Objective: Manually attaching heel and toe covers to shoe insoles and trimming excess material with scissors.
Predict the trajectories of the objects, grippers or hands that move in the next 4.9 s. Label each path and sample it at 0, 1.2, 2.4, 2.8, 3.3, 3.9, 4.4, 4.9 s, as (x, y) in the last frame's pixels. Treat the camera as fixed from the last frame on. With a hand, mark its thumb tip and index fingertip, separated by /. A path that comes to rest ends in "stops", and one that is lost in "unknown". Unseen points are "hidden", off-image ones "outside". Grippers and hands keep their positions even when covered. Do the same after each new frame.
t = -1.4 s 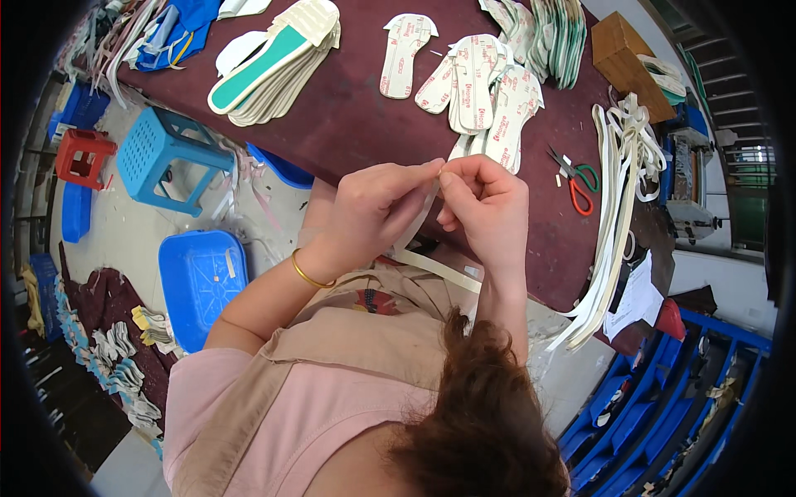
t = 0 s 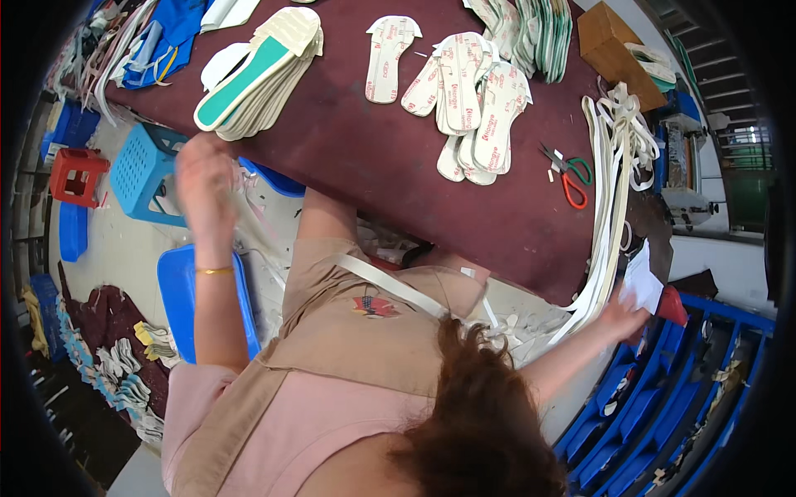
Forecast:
green insole with cream toe cover: (389, 56) (394, 141) (453, 84) (404, 61) (458, 176) (436, 184) (435, 139) (419, 118)
long cream binding strip: (392, 286) (439, 224) (516, 240) (450, 195) (524, 280) (480, 176) (469, 158) (494, 237)
left hand: (221, 159)/(214, 138) (398, 145)/(394, 139) (483, 113)/(483, 119) (424, 56)/(440, 66) (494, 187)/(478, 127) (455, 123)/(456, 134) (420, 20)/(490, 56) (376, 56)/(482, 93)
right hand: (652, 305)/(648, 286) (437, 137)/(425, 131) (523, 89)/(510, 93) (446, 182)/(442, 192) (498, 178)/(495, 167) (482, 172)/(477, 170) (456, 140)/(467, 139) (483, 188)/(472, 201)

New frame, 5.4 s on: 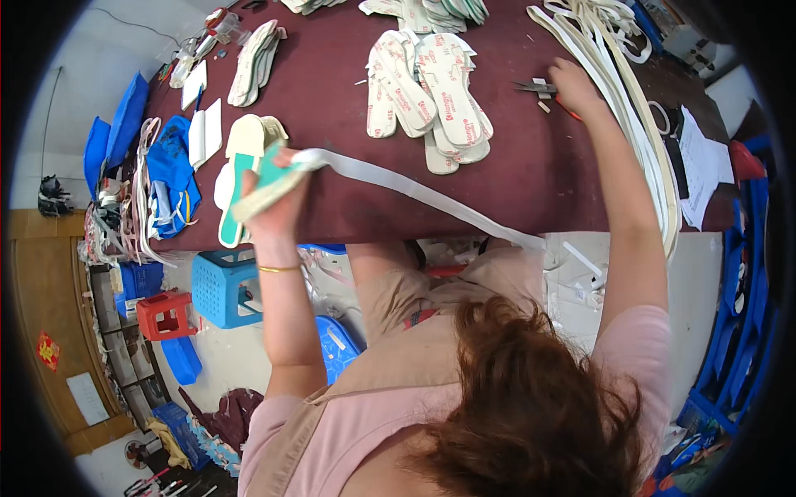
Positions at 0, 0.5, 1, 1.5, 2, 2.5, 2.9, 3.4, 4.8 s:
green insole with cream toe cover: (274, 184) (328, 180) (341, 197) (340, 186) (349, 178) (383, 230) (394, 132) (403, 171) (217, 206)
red and green handled scissors: (547, 89) (456, 246) (466, 191) (546, 79) stops
long cream binding strip: (417, 190) (450, 201) (424, 156) (452, 216) (452, 216) (452, 216) (452, 216) (452, 216) (469, 166)
left hand: (241, 172)/(277, 144) (325, 168)/(341, 153) (318, 183)/(354, 165) (311, 170)/(307, 150) (346, 159)/(350, 137) (340, 131)/(382, 132) (367, 195)/(402, 184) (395, 185)/(413, 167) (368, 177)/(368, 189)
right hand: (561, 82)/(554, 72) (463, 236)/(431, 242) (473, 189)/(438, 198) (402, 246)/(414, 234) (393, 198)/(420, 205) (407, 260)/(417, 265) (447, 122)/(400, 151) (421, 118)/(402, 135) (464, 182)/(467, 184)

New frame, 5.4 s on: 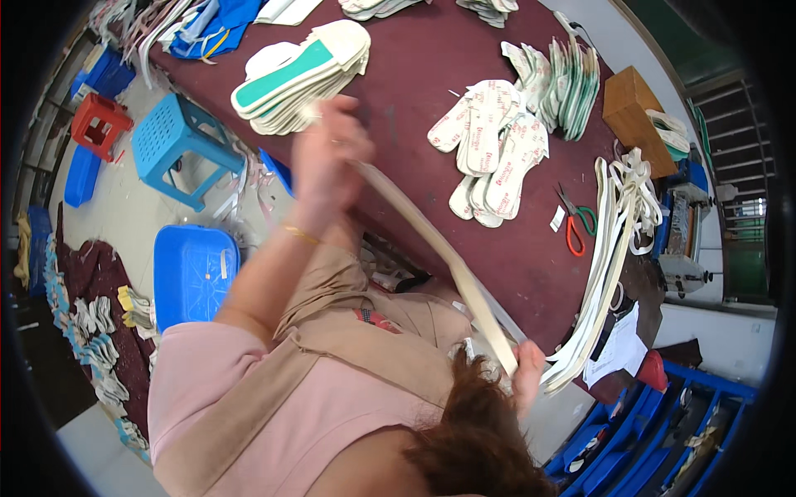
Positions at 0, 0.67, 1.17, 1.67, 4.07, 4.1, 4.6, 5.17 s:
green insole with cream toe cover: (485, 125) (485, 125) (485, 125) (485, 125) (485, 125) (485, 125) (480, 133) (348, 82)
long cream binding strip: (445, 255) (301, 241) (379, 251) (399, 284) (366, 215) (381, 217) (480, 206) (487, 203)
left hand: (332, 104)/(351, 101) (260, 71)/(306, 46) (334, 217)/(338, 210) (400, 237)/(401, 241) (341, 183)/(328, 194) (373, 190)/(357, 200) (501, 117)/(477, 111) (345, 62)/(361, 59)
right hand: (521, 344)/(513, 353) (343, 248)/(342, 209) (412, 242)/(396, 224) (423, 254)/(431, 224) (383, 231)/(403, 209) (376, 229)/(402, 193) (521, 119)/(523, 122) (494, 132)/(490, 120)

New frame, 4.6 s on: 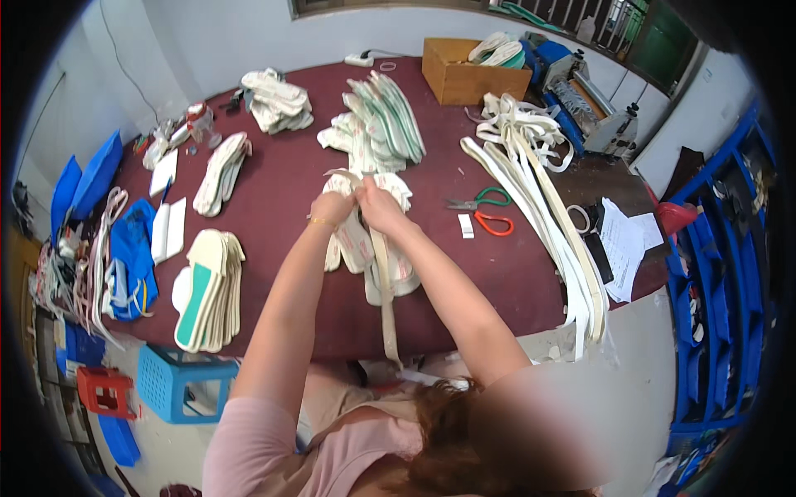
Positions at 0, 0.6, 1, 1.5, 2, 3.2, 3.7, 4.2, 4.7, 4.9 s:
green insole with cream toe cover: (352, 224) (223, 291) (299, 319) (280, 329) (275, 336) (237, 308) (343, 346) (288, 364) (299, 356) (286, 339)
long cream binding strip: (384, 286) (365, 293) (370, 341) (378, 372) (373, 380) (370, 383) (420, 375) (344, 331) (341, 341) (340, 344)
left hand: (356, 197)/(340, 207) (211, 279)/(220, 265) (316, 310)/(303, 294) (280, 313)/(277, 295) (276, 327)/(264, 304) (238, 301)/(257, 280) (327, 374)/(322, 340) (303, 361)/(296, 349) (256, 300)/(293, 298) (214, 284)/(276, 273)
right hand: (359, 191)/(365, 190) (332, 237)/(324, 230) (343, 287)/(323, 288) (333, 314)/(326, 308) (315, 327)/(316, 317) (313, 334)/(324, 332) (375, 329)/(373, 312) (354, 346)/(360, 337) (320, 353)/(328, 352) (291, 335)/(304, 326)

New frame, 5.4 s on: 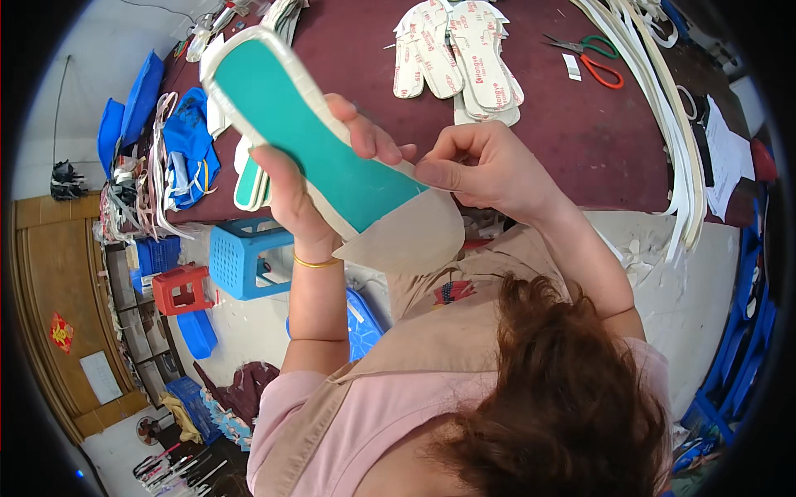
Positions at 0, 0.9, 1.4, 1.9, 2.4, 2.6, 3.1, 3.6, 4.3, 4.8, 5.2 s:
green insole with cream toe cover: (336, 155) (368, 163) (392, 173) (370, 176) (379, 145) (397, 157) (428, 196) (447, 189) (462, 134) (365, 124) (352, 138)
red and green handled scissors: (586, 53) (566, 108) (474, 210) (576, 58) stops
long cream binding strip: (429, 180) (479, 169) (495, 185) (478, 171) stops
left hand: (246, 155)/(351, 105) (357, 134)/(382, 124) (364, 143)/(400, 126) (360, 153)/(356, 122) (384, 123)/(389, 99) (395, 127)/(406, 111) (358, 102)/(420, 109) (377, 91)/(412, 85) (424, 125)/(445, 113) (344, 121)/(380, 92) (317, 130)/(353, 114)
right hand: (421, 171)/(431, 176) (563, 119)/(569, 100) (499, 210)/(452, 220) (458, 171)/(471, 149) (443, 157)/(469, 173) (439, 184)/(460, 191) (456, 226)/(467, 244) (442, 183)/(429, 186) (508, 94)/(470, 99) (443, 134)/(428, 154) (420, 164)/(407, 176)

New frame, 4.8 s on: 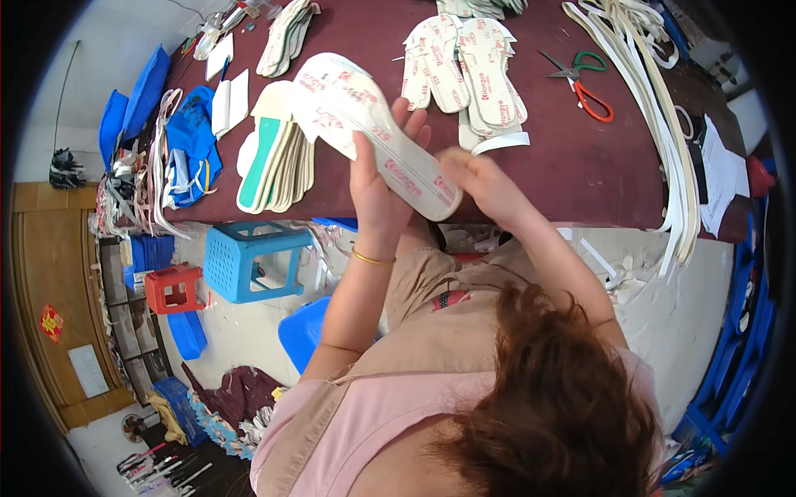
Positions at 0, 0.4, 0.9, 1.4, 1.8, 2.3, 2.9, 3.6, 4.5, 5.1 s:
green insole with cream toe cover: (371, 134) (355, 148) (339, 141) (350, 132) (364, 127) (381, 143) stops
green insole with cream toe cover: (444, 63) (444, 63) (444, 63) (444, 63) (444, 63) (444, 63) (440, 51) (433, 32) (469, 162) (484, 153)
long cream binding strip: (495, 144) (495, 144) (495, 144) (495, 144) (479, 175) (481, 182) (481, 167) (481, 173) (516, 189) (525, 193)
left hand: (355, 130)/(390, 104) (327, 138)/(363, 124) (370, 140)/(351, 128) (383, 128)/(351, 118) (389, 139)/(361, 122) (483, 141)/(479, 123) (446, 61)/(422, 70) (453, 67)/(424, 55) (473, 148)/(458, 130) (475, 131)/(457, 110)
right hand: (450, 148)/(433, 167) (425, 176)/(412, 187) (435, 179)/(413, 193) (425, 202)/(421, 195) (470, 191)/(491, 184) (497, 158)/(493, 157) (486, 114)/(485, 114) (492, 102)/(488, 92) (505, 120)/(494, 112) (513, 139)/(502, 144)

